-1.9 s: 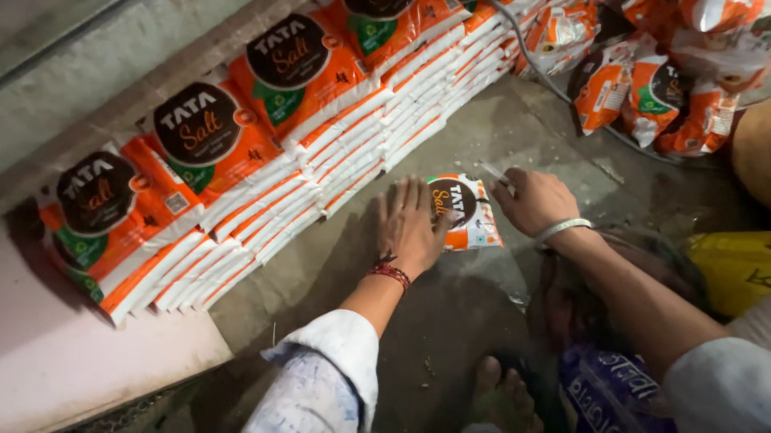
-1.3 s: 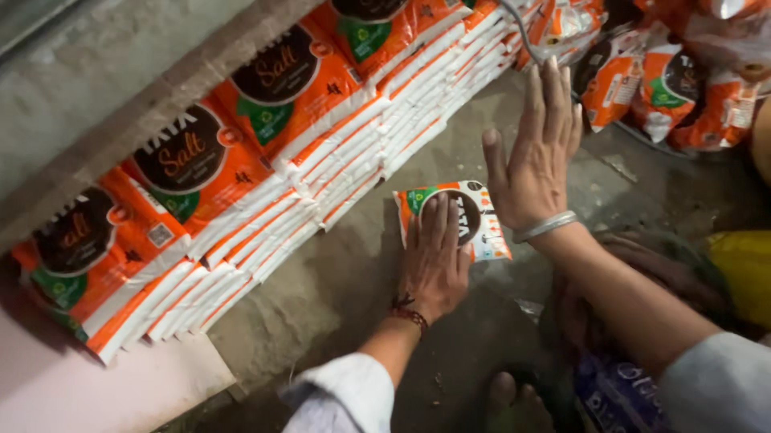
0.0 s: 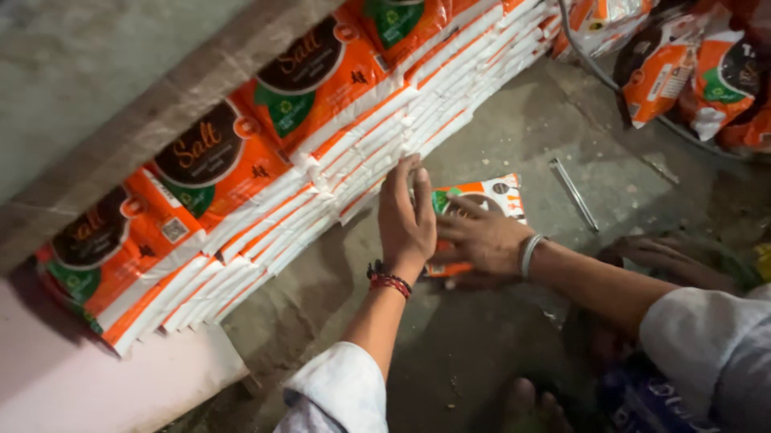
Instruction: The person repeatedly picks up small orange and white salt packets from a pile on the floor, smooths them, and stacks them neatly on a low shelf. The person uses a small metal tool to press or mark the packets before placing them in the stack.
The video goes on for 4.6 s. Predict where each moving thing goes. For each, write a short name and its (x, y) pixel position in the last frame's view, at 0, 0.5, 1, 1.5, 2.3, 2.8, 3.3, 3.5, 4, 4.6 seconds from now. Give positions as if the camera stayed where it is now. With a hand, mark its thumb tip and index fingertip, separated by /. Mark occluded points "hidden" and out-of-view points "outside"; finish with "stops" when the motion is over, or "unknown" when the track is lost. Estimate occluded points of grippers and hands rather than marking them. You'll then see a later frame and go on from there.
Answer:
orange and white salt packet: (472, 226) (479, 230) (470, 232) (472, 235) (245, 292) outside outside outside outside hidden
left hand: (423, 173)/(416, 157) (467, 204)/(442, 159) (437, 201)/(423, 174) (481, 213)/(443, 203) (248, 213)/(249, 227) (69, 264)/(43, 286) (136, 295)/(40, 298) (141, 298)/(39, 298) (197, 270)/(67, 254) (497, 200)/(504, 139)
right hand: (446, 274)/(436, 242) (483, 205)/(486, 159) (464, 240)/(466, 188) (510, 211)/(519, 180) (354, 214)/(341, 171) (51, 299)/(33, 296) (144, 216)/(135, 206) (143, 222)/(132, 209) (225, 211)/(208, 194) (521, 147)/(508, 78)

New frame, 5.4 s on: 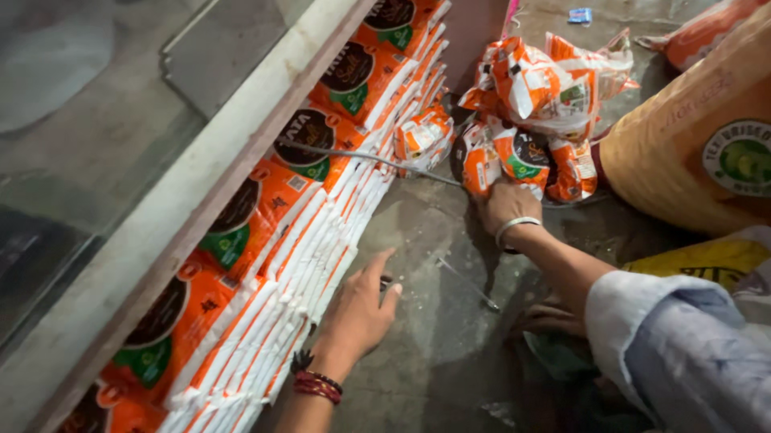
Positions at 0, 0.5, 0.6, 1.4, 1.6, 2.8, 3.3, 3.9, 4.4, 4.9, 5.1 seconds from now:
orange and white salt packet: (479, 161) (436, 231) (413, 282) (389, 366) (392, 363) (391, 360) (387, 369) (388, 362) (373, 374) (376, 371) (377, 365)
thin metal tool: (470, 284) (470, 284) (468, 284) (458, 283) (428, 281) (417, 316) (418, 290) (472, 241) (461, 243) (452, 252) (451, 266)
left hand: (397, 288)/(388, 251) (364, 271)/(405, 282) (383, 288)/(406, 277) (382, 335)/(352, 336) (420, 371)/(381, 316) (422, 372)/(379, 322) (407, 381)/(389, 350) (391, 320)/(340, 290) (411, 321)/(368, 286) (421, 339)/(381, 299) (438, 353)/(401, 304)
right hand: (474, 195)/(494, 200) (472, 217)/(476, 231) (457, 272)/(450, 282) (476, 299)/(487, 288) (426, 306)/(429, 310) (411, 317)/(412, 317) (406, 314)/(414, 315) (439, 261)/(445, 266) (437, 263)/(444, 266) (433, 271)/(439, 271) (451, 293)/(469, 298)

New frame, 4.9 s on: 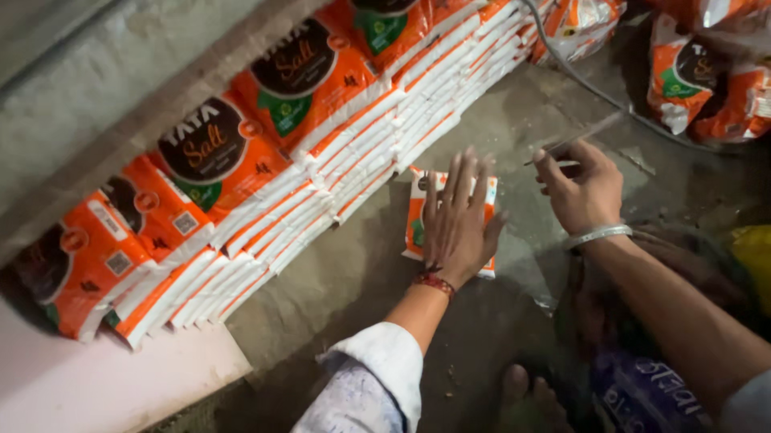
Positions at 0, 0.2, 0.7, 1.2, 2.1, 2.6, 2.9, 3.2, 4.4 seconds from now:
orange and white salt packet: (451, 224) (449, 223) (451, 222) (448, 218) (448, 219) (452, 209) (348, 203) (258, 179) (265, 172)
thin metal tool: (578, 137) (555, 163) (528, 178) (542, 203) stops
left hand: (503, 213)/(480, 162) (509, 234)/(493, 177) (455, 220)/(439, 178) (454, 220)/(447, 175) (432, 191)/(412, 209) (445, 184)/(427, 197) (292, 197)/(298, 205) (189, 160)/(177, 155) (233, 135)/(227, 146)
right hand: (541, 155)/(544, 160) (538, 192)/(550, 206) (503, 205)/(518, 186) (479, 172)/(507, 132) (477, 210)/(503, 192) (494, 186)/(484, 192) (399, 176)/(388, 144) (253, 117)/(243, 97) (277, 133)/(260, 82)

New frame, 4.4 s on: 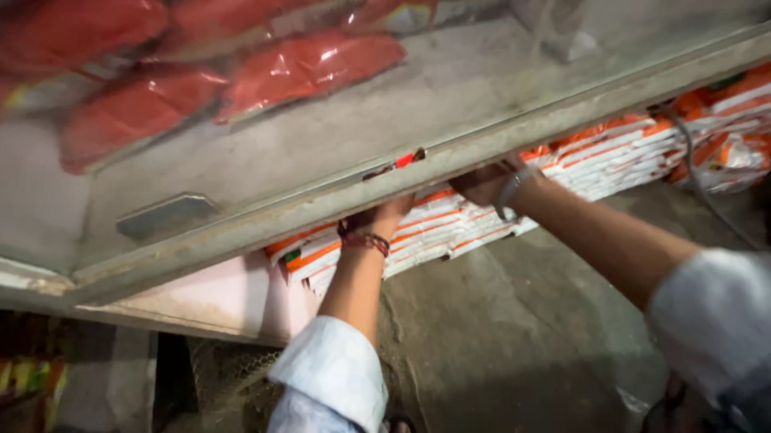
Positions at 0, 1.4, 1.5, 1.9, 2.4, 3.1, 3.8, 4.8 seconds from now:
orange and white salt packet: hidden outside outside (719, 215) (569, 299) (585, 294) (596, 295) (575, 278)
left hand: (413, 160)/(397, 167) (652, 273)/(650, 240) (645, 260)/(641, 228) (570, 251)/(561, 242) (540, 279)/(516, 261) (552, 280)/(531, 287) (559, 280)/(541, 293) (544, 273)/(548, 247)
right hand: (444, 169)/(447, 131) outside outside (763, 191)/(738, 199) (621, 378)/(625, 367) (575, 269)/(607, 284) (601, 289)/(631, 283) (597, 241)/(589, 272)

